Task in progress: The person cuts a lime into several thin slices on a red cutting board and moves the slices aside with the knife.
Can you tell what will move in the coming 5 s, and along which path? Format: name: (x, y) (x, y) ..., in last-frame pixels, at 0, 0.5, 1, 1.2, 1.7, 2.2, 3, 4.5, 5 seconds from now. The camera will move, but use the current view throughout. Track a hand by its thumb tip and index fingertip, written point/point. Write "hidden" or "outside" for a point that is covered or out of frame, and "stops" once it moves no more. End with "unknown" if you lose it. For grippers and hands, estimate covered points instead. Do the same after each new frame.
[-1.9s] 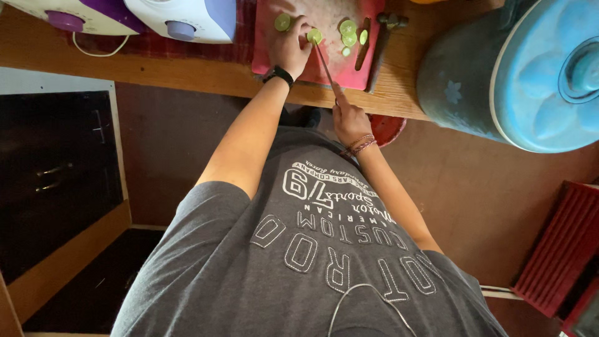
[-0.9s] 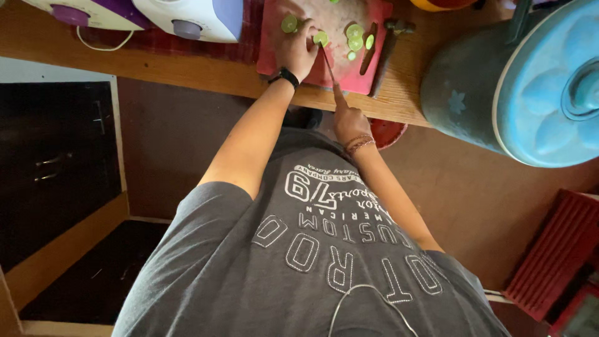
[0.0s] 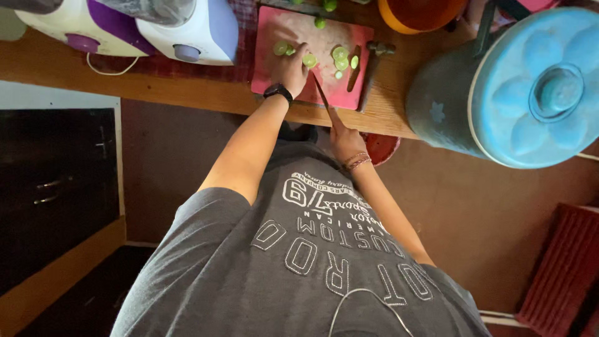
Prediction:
kitchen knife with metal handle: (325, 101) (324, 102) (321, 112) (325, 109) (346, 106) (340, 99) (330, 100) (322, 98) (319, 96)
lime slice: (309, 60) (311, 67) (298, 66) (285, 48) (276, 44) stops
lime slice: (340, 53) (340, 53) (340, 53) (340, 53) (335, 54) (309, 58) (313, 64) (305, 69) (304, 71)
left hand: (305, 66)/(309, 44) (303, 67)/(312, 51) (299, 68)/(301, 61) (286, 48)/(288, 41) (326, 57)/(337, 33) (307, 65)/(310, 37) (302, 68)/(316, 46) (299, 75)/(299, 52) (306, 74)/(301, 57)
right hand: (334, 127)/(333, 104) (330, 132)/(330, 106) (326, 139)/(337, 114) (328, 135)/(339, 111) (348, 131)/(362, 109) (343, 124)/(354, 99) (338, 128)/(338, 102) (333, 124)/(329, 100) (330, 129)/(327, 98)

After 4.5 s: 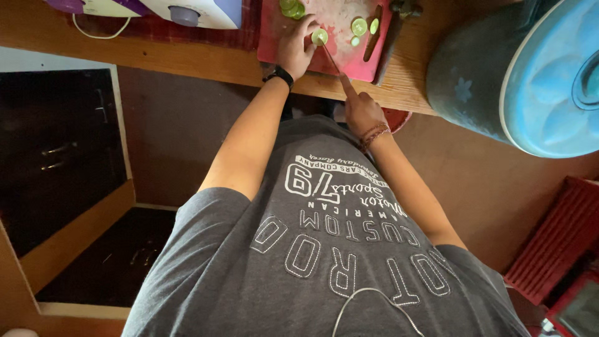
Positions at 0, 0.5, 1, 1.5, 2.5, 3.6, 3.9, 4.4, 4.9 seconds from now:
kitchen knife with metal handle: (338, 71) (335, 69) (348, 86) (357, 81) (343, 79) (334, 71) stops
lime slice: (320, 36) (318, 38) (303, 16) (279, 3) stops
small lime slice: (359, 26) (359, 26) (359, 26) (359, 26) (316, 25) (317, 37) stops
left hand: (313, 43)/(313, 16) (320, 42)/(316, 22) (302, 27)/outside (327, 21)/outside (302, 30)/(311, 10) (313, 40)/(316, 13) (312, 40)/(314, 10) (314, 40)/(316, 13) (315, 38)/(320, 17)
right hand: (348, 101)/(345, 74) (344, 106)/(343, 72) (353, 114)/(354, 88) (360, 111)/(364, 85) (350, 108)/(352, 78) (344, 103)/(343, 71) (343, 102)/(340, 71) (343, 102)/(341, 71) (344, 104)/(340, 66)

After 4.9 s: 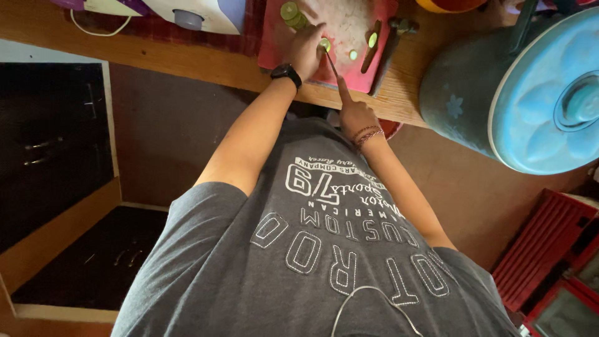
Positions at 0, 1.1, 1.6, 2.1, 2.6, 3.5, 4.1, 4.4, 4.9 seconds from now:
kitchen knife with metal handle: (336, 75) (335, 79) (356, 57) (345, 46) (345, 47) (348, 55) stops
small lime slice: (325, 45) (323, 47) (304, 28) (282, 6) hidden hidden hidden hidden hidden
stack of lime slices: (295, 18) (295, 18) (295, 18) (295, 18) (295, 20) (296, 22) (296, 24) (321, 2) outside
left hand: (320, 44)/(326, 24) (318, 44)/(327, 40) (311, 46)/(320, 30) (277, 5)/outside (291, 32)/outside (292, 23)/(291, 5) (296, 38)/(293, 28) (320, 14)/(320, 6) outside
right hand: (345, 110)/(343, 74) (340, 113)/(342, 79) (356, 100)/(367, 63) (347, 93)/(353, 65) (346, 100)/(354, 69) (365, 14)/outside outside outside outside

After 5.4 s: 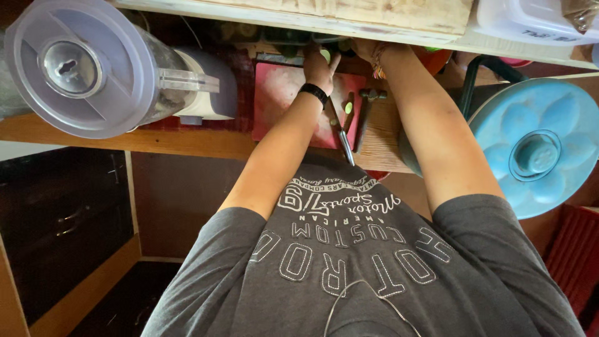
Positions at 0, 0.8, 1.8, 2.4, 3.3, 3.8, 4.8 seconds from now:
kitchen knife with metal handle: (339, 126) (339, 126) (339, 126) (339, 126) (340, 127) (376, 166) (341, 150)
small whole green lime: (315, 94) (315, 94) (315, 94) (315, 94) (315, 94) (314, 96) (290, 140)
left hand: (315, 39)/(319, 35) (333, 47)/(332, 39) (322, 44)/(328, 28) (335, 73)/(336, 44) (302, 85)/(298, 73) (316, 94)/(308, 80) (292, 134)/(290, 123)
right hand: (349, 32)/(350, 18) (344, 35)/(346, 21) (350, 37)/(349, 24) (344, 75)/(345, 48) (344, 159)/(352, 141) (372, 193)/(375, 183) (347, 181)/(345, 167)

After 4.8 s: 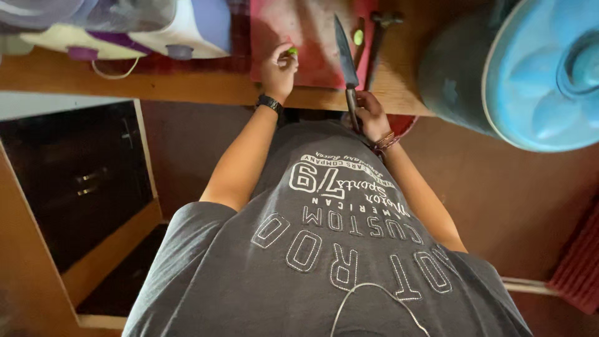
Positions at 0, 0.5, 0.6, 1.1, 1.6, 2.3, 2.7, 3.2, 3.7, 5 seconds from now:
kitchen knife with metal handle: (349, 77) (358, 131) (355, 134) (329, 121) (305, 91) (292, 101) (299, 99) (304, 94) (303, 90) (290, 81)
small whole green lime: (292, 51) hidden hidden hidden hidden (258, 83) (262, 79) hidden hidden (272, 65)
left hand: (296, 56)/(293, 43) (330, 97)/(322, 96) (333, 105)/(324, 103) (307, 86)/(300, 79) (280, 64)/(272, 59) (270, 79)/(264, 69) (273, 75)/(268, 66) (274, 78)/(271, 66) (275, 72)/(274, 63) (279, 69)/(273, 56)
right hand: (356, 110)/(353, 95) (351, 151)/(351, 154) (350, 156)/(352, 153) (328, 138)/(331, 132) (309, 107)/(312, 109) (298, 123)/(301, 122) (303, 122)/(307, 123) (309, 120)/(313, 118) (307, 114)/(311, 113) (297, 105)/(304, 95)

